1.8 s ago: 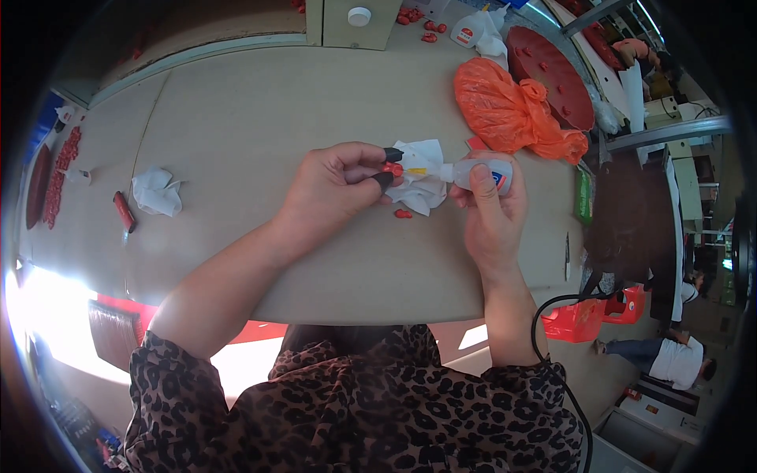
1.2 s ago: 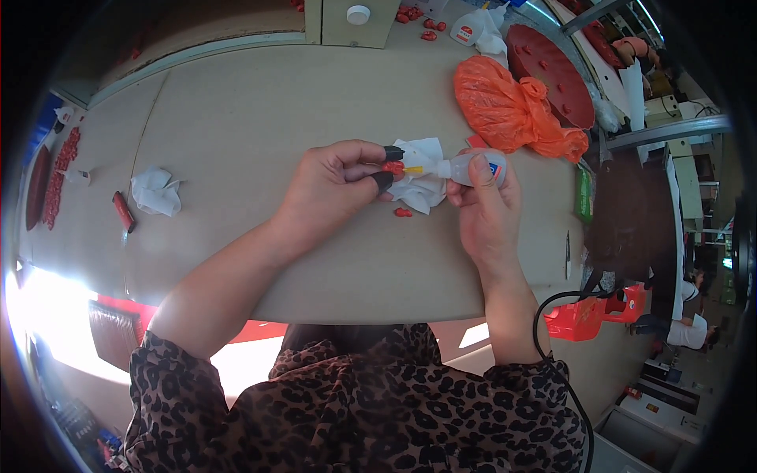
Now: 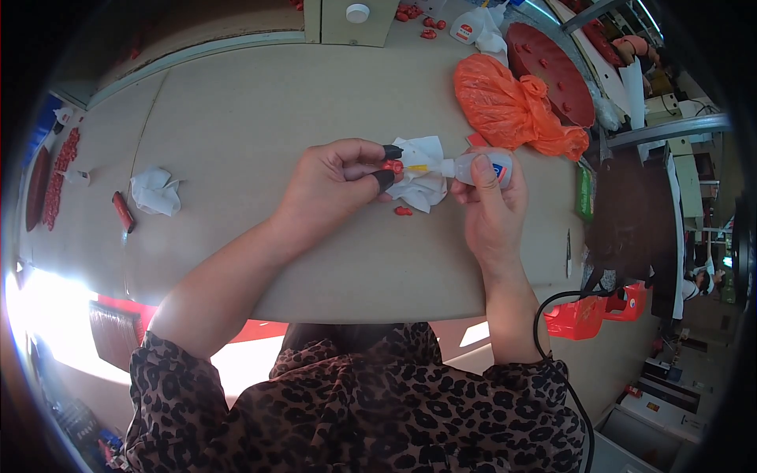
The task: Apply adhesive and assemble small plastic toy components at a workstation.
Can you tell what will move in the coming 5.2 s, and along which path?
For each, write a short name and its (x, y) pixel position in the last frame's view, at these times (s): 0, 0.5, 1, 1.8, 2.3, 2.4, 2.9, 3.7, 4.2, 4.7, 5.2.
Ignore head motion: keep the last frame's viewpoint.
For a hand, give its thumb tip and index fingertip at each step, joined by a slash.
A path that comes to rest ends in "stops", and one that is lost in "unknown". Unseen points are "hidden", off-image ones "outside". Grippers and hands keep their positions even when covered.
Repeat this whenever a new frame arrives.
white glue bottle with yellow nozzle: (475, 168) (474, 168) (473, 168) (467, 163) (470, 180) (460, 183) (432, 213) (484, 183) (473, 180) (470, 192) (466, 196)
small red plastic toy body: (394, 169) (395, 170) (396, 170) (391, 160) (401, 162) (399, 164) (384, 140) (404, 163) (411, 183) stops
small red plastic toy piece: (403, 210) (403, 210) (403, 210) (403, 210) (403, 210) (403, 210) (420, 199) (450, 180) (435, 179) (419, 183) (417, 186)
left hand: (379, 179)/(393, 159) (386, 180)/(396, 161) (385, 179)/(397, 161) (387, 171)/(388, 151) (378, 162)/(388, 155) (379, 162)/(390, 152) (367, 153)/(382, 133) (390, 166)/(400, 151) (404, 191)/(408, 171) (399, 194)/(406, 172) (388, 202)/(405, 177)
right hand: (486, 162)/(475, 159) (487, 160)/(477, 157) (483, 160)/(474, 157) (481, 160)/(464, 145) (500, 160)/(457, 155) (492, 162)/(451, 157) (415, 223)/(415, 209) (461, 176)/(452, 173) (448, 176)/(442, 175) (433, 184)/(428, 182) (430, 188)/(426, 186)

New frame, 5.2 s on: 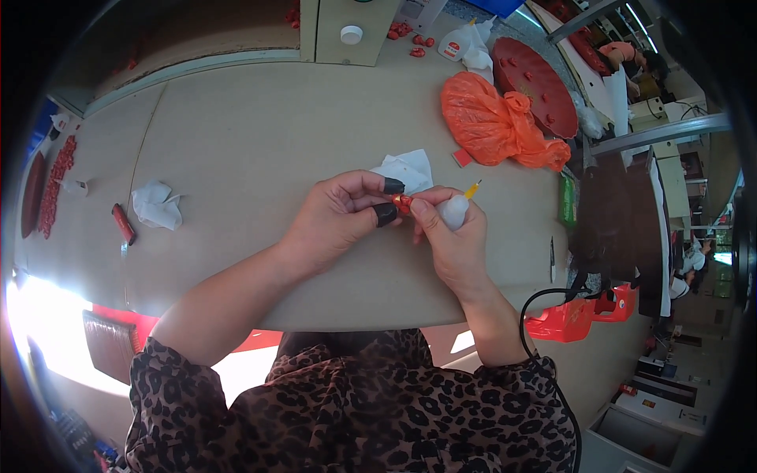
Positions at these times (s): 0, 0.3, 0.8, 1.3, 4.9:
white glue bottle with yellow nozzle: (453, 210) (452, 211) (440, 212) (446, 211) (429, 225)
right hand: (419, 204)/(416, 201) (418, 203)/(415, 202) (408, 208)/(408, 208) (412, 204)/(410, 199) (402, 218)/(410, 209)

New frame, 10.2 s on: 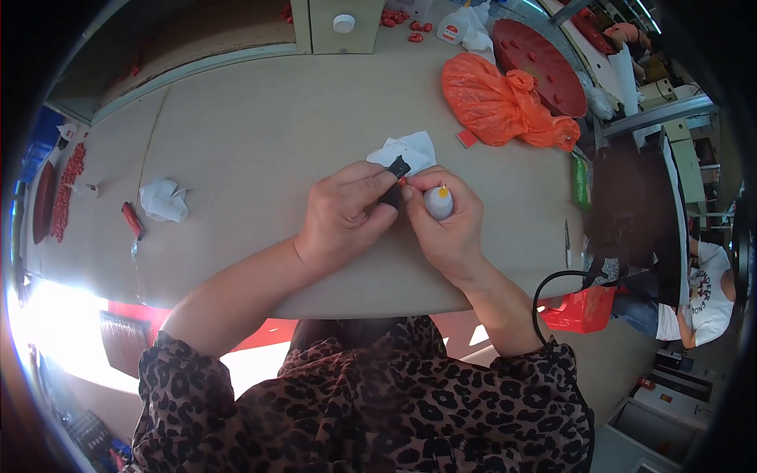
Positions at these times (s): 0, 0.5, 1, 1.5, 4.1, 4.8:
white glue bottle with yellow nozzle: (439, 201) (445, 180) (441, 180) (438, 180) (447, 184) (448, 187)
left hand: (385, 204)/(398, 179) (389, 203)/(402, 165) (389, 209)/(400, 175) (388, 210)/(396, 188) (380, 186)/(395, 170) (382, 188)/(398, 171)
right hand: (408, 193)/(413, 188) (412, 178)/(413, 182) (415, 184)/(409, 187) (413, 187)/(408, 188) stops

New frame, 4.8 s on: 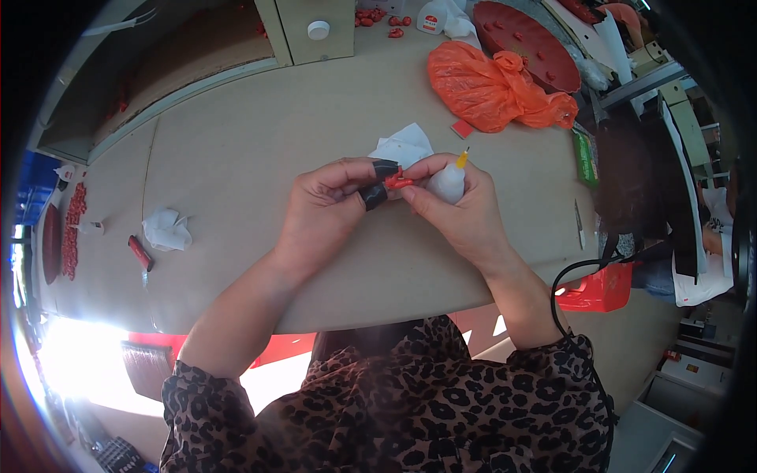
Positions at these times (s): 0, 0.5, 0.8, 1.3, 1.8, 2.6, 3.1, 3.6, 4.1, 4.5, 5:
white glue bottle with yellow nozzle: (447, 182) (446, 179) (443, 175) (439, 174) (434, 174) (435, 171) (431, 171) (430, 171) (429, 173) (429, 172) (438, 177)
small red plastic toy piece: (403, 183) (398, 180) (398, 184) (396, 191) (396, 192) (396, 193) (395, 197) (394, 198) (394, 199) (393, 198) (397, 188)
left hand: (379, 192)/(393, 172) (381, 188)/(390, 167) (376, 184)/(389, 174) (379, 197)/(392, 185) (375, 202)/(393, 190) (376, 200)/(387, 185) (383, 203)/(392, 193) (378, 198)/(386, 191) (383, 203)/(391, 195) (384, 201)/(392, 193) (381, 187)/(397, 186)
right hand: (411, 192)/(409, 179) (411, 187)/(410, 182) (413, 182)/(411, 183) (409, 186)/(409, 189) (403, 187)/(403, 191) (407, 186)/(405, 188) (402, 189)/(403, 192) (404, 188)/(403, 189) (401, 191)/(400, 191) (401, 190)/(400, 190) (410, 173)/(405, 186)

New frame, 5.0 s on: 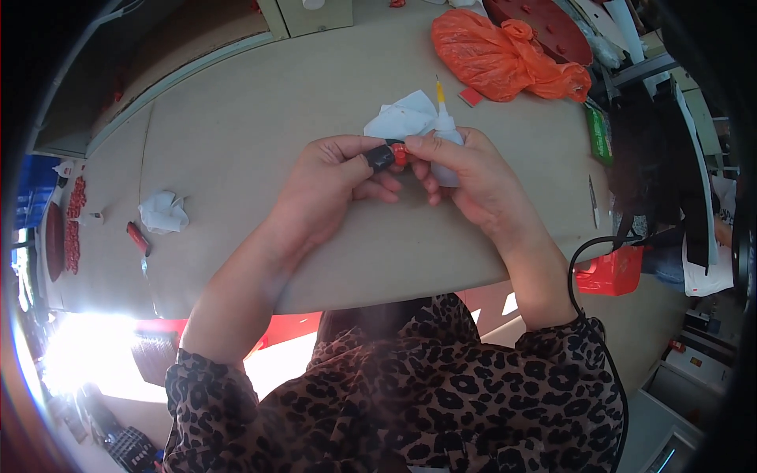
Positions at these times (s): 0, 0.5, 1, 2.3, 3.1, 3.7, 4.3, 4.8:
left hand: (385, 156)/(402, 155) (386, 158)/(404, 153) (380, 163)/(396, 145) (376, 152)/(393, 132) (372, 157)/(391, 134) (380, 155)/(399, 137) (380, 154)/(404, 138) (383, 147)/(402, 128)
right hand: (416, 140)/(411, 155) (418, 140)/(414, 152) (419, 143)/(414, 153) (415, 157)/(415, 150) (419, 147)/(413, 147) (422, 146)/(422, 154) (426, 145)/(427, 153) (415, 162)/(418, 166)

